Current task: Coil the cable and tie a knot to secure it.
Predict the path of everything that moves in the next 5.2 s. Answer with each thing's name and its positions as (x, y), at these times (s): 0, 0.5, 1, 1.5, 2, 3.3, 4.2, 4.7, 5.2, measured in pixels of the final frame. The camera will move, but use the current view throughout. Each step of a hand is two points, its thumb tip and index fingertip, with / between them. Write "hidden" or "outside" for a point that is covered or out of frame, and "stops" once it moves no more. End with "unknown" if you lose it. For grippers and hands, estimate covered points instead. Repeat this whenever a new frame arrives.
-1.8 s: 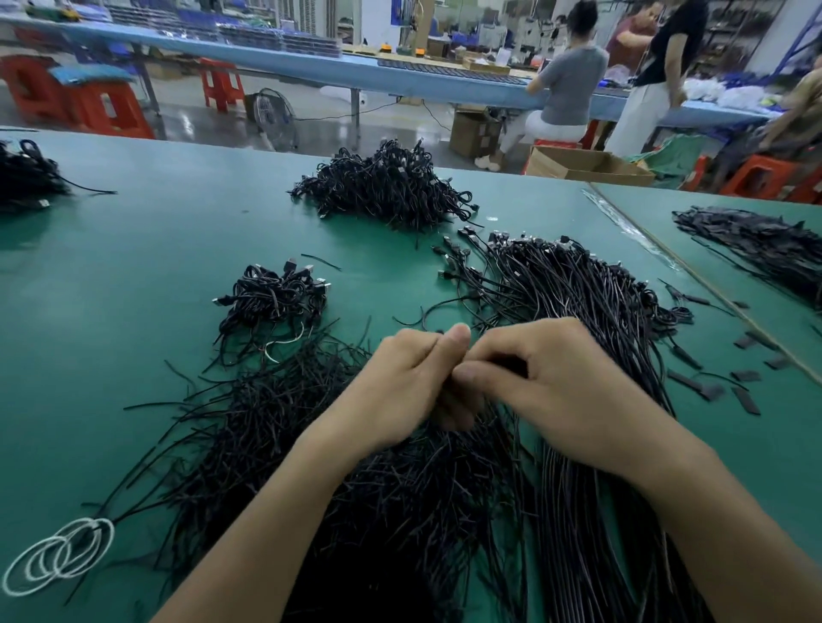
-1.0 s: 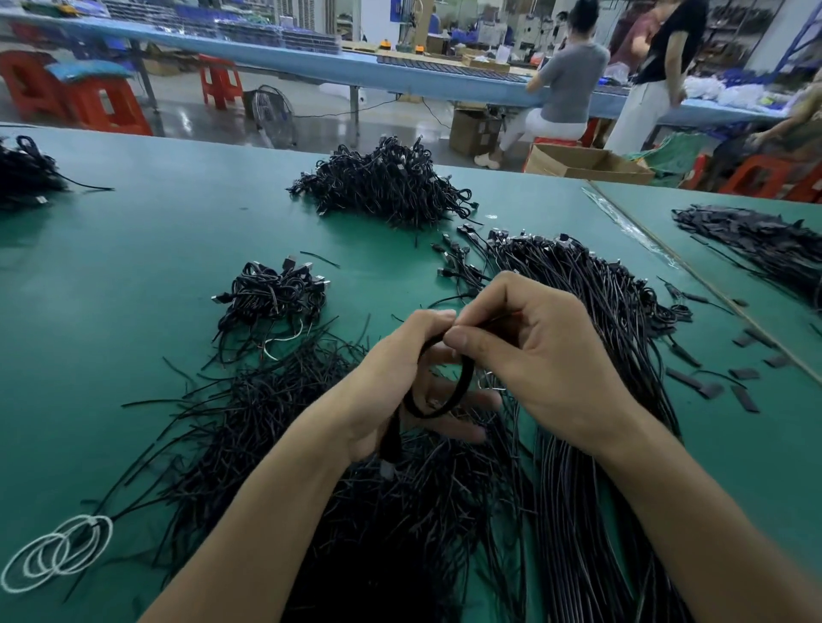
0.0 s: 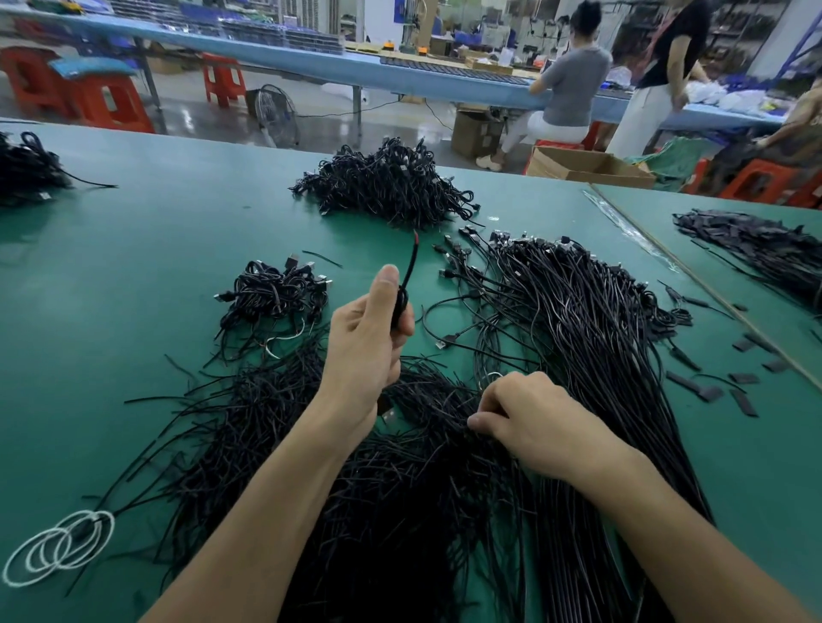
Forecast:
black USB cable: (399, 308) (434, 339) (418, 322) (432, 339) (437, 392) (468, 374) (506, 359) (450, 340) (470, 372)
black twist tie: hidden (400, 299) (365, 293) (399, 314) hidden hidden hidden hidden hidden
left hand: (391, 268)/(413, 332) (432, 307)/(465, 313) (392, 265)/(468, 297) (432, 293)/(427, 367) (466, 314)/(478, 411) (485, 346)/(507, 333) (501, 353)/(483, 326) (453, 338)/(448, 327) (484, 324)/(451, 305)
right hand: (462, 414)/(479, 424) (448, 337)/(455, 354) (436, 328)/(437, 344) (438, 388)/(437, 381) (446, 351)/(460, 373) (489, 314)/(492, 308) (487, 327)/(523, 322) (457, 344)/(493, 348) (478, 346)/(518, 347)

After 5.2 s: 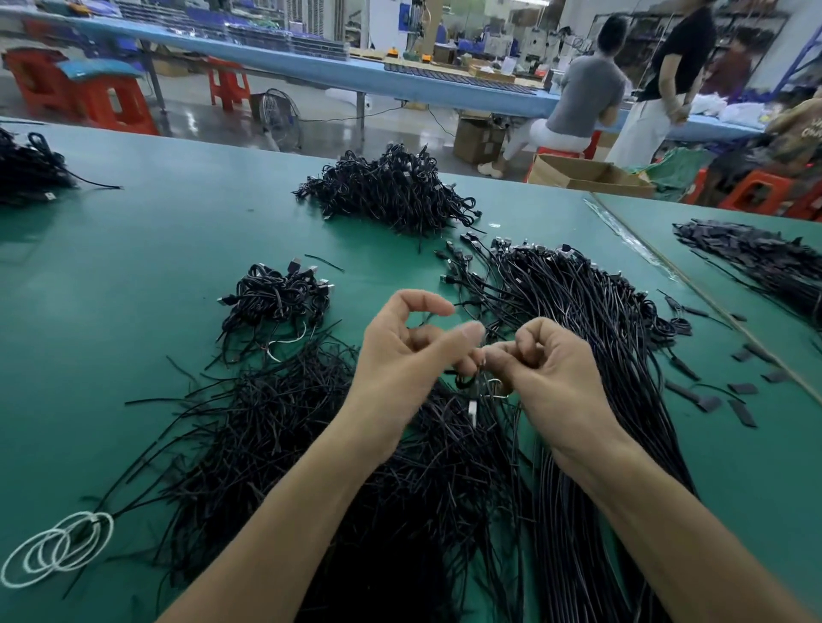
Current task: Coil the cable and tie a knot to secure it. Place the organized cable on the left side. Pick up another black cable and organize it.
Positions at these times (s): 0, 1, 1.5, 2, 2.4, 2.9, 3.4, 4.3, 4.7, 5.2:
black USB cable: (471, 379) (437, 365) (298, 263) hidden hidden hidden hidden hidden hidden hidden
black USB cable: hidden hidden (452, 347) (439, 317) (470, 307) (448, 348) (399, 374) (422, 365) (447, 388) (403, 355)
left hand: (486, 332)/(453, 312) (444, 392)/(441, 353) (315, 271)/(296, 251) (454, 351)/(459, 336) (476, 325)/(440, 384) (444, 314)/(466, 362) (403, 276)/(458, 300) (425, 287)/(470, 295) (471, 332)/(471, 406) (412, 301)/(391, 351)
right hand: (479, 353)/(519, 355) (442, 394)/(468, 386) (459, 361)/(457, 343) (449, 307)/(441, 324) (510, 285)/(488, 296) (460, 331)/(454, 356) (434, 376)/(442, 411) (434, 395)/(441, 418) (460, 367)/(476, 368) (442, 425)/(456, 436)

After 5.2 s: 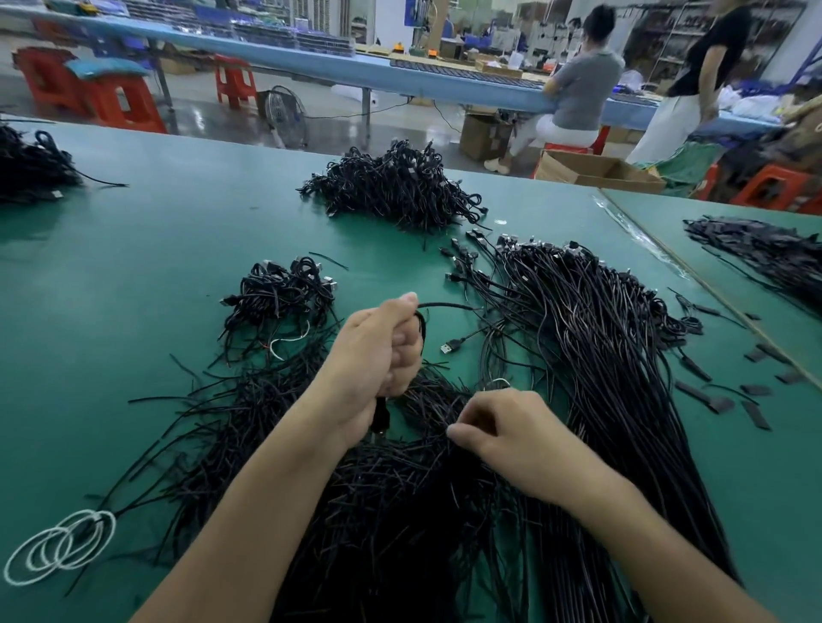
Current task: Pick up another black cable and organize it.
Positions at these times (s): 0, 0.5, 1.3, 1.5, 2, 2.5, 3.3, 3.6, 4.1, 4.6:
black USB cable: (405, 353) (411, 398) (397, 325) (403, 327) (408, 326) (445, 355) (453, 358) stops
black twist tie: hidden hidden hidden hidden (483, 406) (409, 304) (409, 329) stops
left hand: (414, 298)/(393, 349) (457, 328)/(421, 381) (385, 272)/(387, 330) (386, 269)/(400, 333) (394, 276)/(399, 347) (444, 298)/(498, 323) (446, 306)/(477, 377) (437, 297)/(493, 339) (439, 294)/(492, 318) (449, 299)/(495, 353)
right hand: (445, 424)/(460, 435) (451, 350)/(442, 330) (443, 429)/(460, 434) (449, 427)/(453, 439) (486, 404)/(498, 419) (465, 368)/(461, 366) (458, 396)/(485, 398) (456, 377)/(461, 377) (467, 344)/(467, 346) (479, 385)/(468, 390)

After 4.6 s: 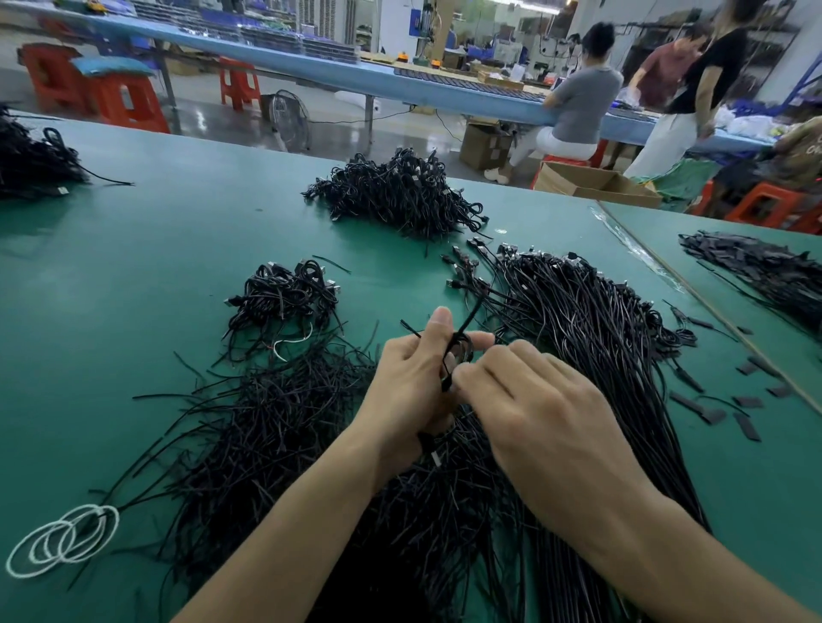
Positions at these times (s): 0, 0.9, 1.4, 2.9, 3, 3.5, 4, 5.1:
black USB cable: (455, 357) (476, 419) (417, 496) (512, 323) (511, 323) (500, 376) (490, 356) (478, 374)
left hand: (453, 306)/(496, 359) (514, 441)/(497, 440) (523, 448)/(528, 479) (503, 342)/(499, 310) (500, 341)/(502, 307) (507, 341)/(495, 340) (498, 370)/(474, 352) (459, 343)/(465, 346)
right hand: (481, 390)/(469, 395) (479, 396)/(486, 409) (475, 421)/(492, 422) (513, 353)/(513, 362) (511, 353)/(506, 361) (496, 371)/(479, 373) (492, 364)/(492, 373) (485, 379)/(484, 396)

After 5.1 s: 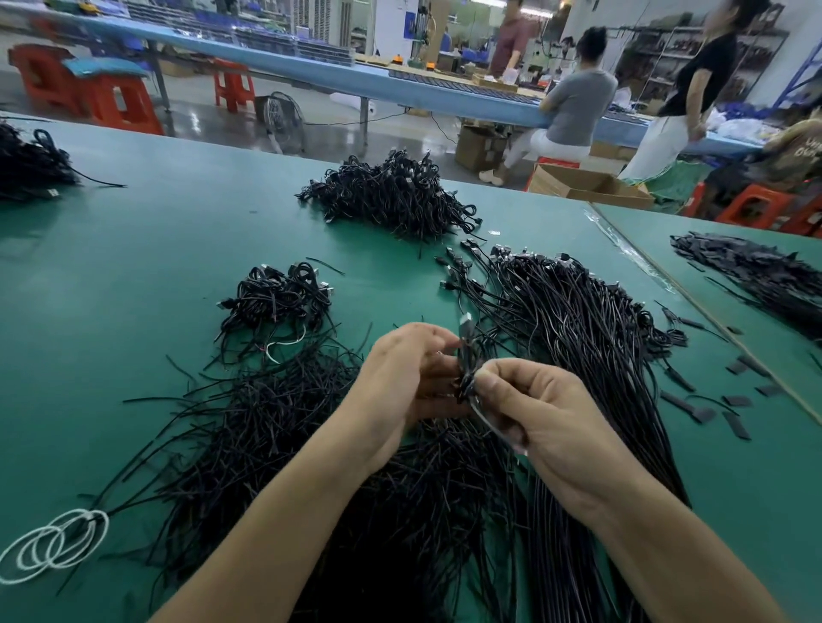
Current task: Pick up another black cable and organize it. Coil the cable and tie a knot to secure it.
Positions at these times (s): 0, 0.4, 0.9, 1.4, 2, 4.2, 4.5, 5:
black USB cable: (469, 375) (374, 306) (309, 294) hidden hidden hidden hidden hidden
black USB cable: (450, 351) (450, 351) (451, 355) (448, 331) (460, 316) (344, 372) (400, 329) (435, 330)
left hand: (450, 344)/(456, 348) (387, 316)/(368, 299) (318, 300)/(330, 285) (444, 324)/(429, 339) (450, 306)/(450, 336) (308, 269)/(303, 303) (374, 289)/(363, 330) (411, 283)/(406, 330)
right hand: (475, 380)/(474, 396) (475, 376)/(462, 386) (480, 358)/(456, 344) (440, 338)/(442, 329) (466, 305)/(480, 321) (313, 352)/(315, 333) (511, 386)/(522, 343) (398, 379)/(405, 346)

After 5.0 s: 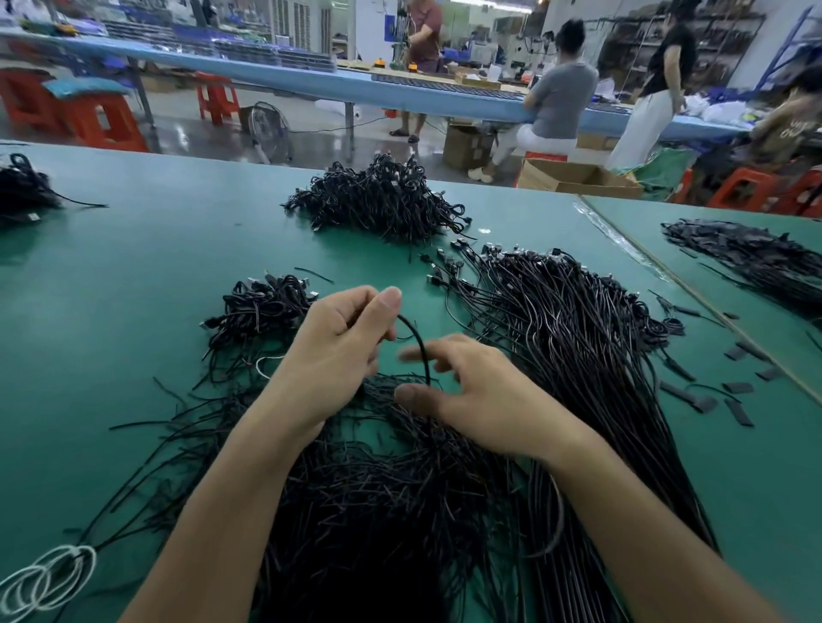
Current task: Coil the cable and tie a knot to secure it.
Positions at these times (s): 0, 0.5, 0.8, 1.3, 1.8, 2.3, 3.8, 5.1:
black USB cable: (417, 340) (425, 345) (385, 363) (412, 374) (405, 368) (414, 377) (430, 400) (433, 377)
left hand: (395, 290)/(393, 339) (458, 343)/(460, 413) (370, 272)/(421, 289) (440, 305)/(466, 416) (397, 289)/(444, 285) (448, 326)/(435, 396) (434, 335)/(484, 377) (447, 334)/(465, 371)
right hand: (389, 390)/(396, 354) (447, 336)/(438, 376) (419, 392)/(420, 426) (453, 321)/(457, 342) (420, 396)/(448, 431) (463, 321)/(465, 338) (428, 359)/(441, 358) (477, 343)/(478, 354)

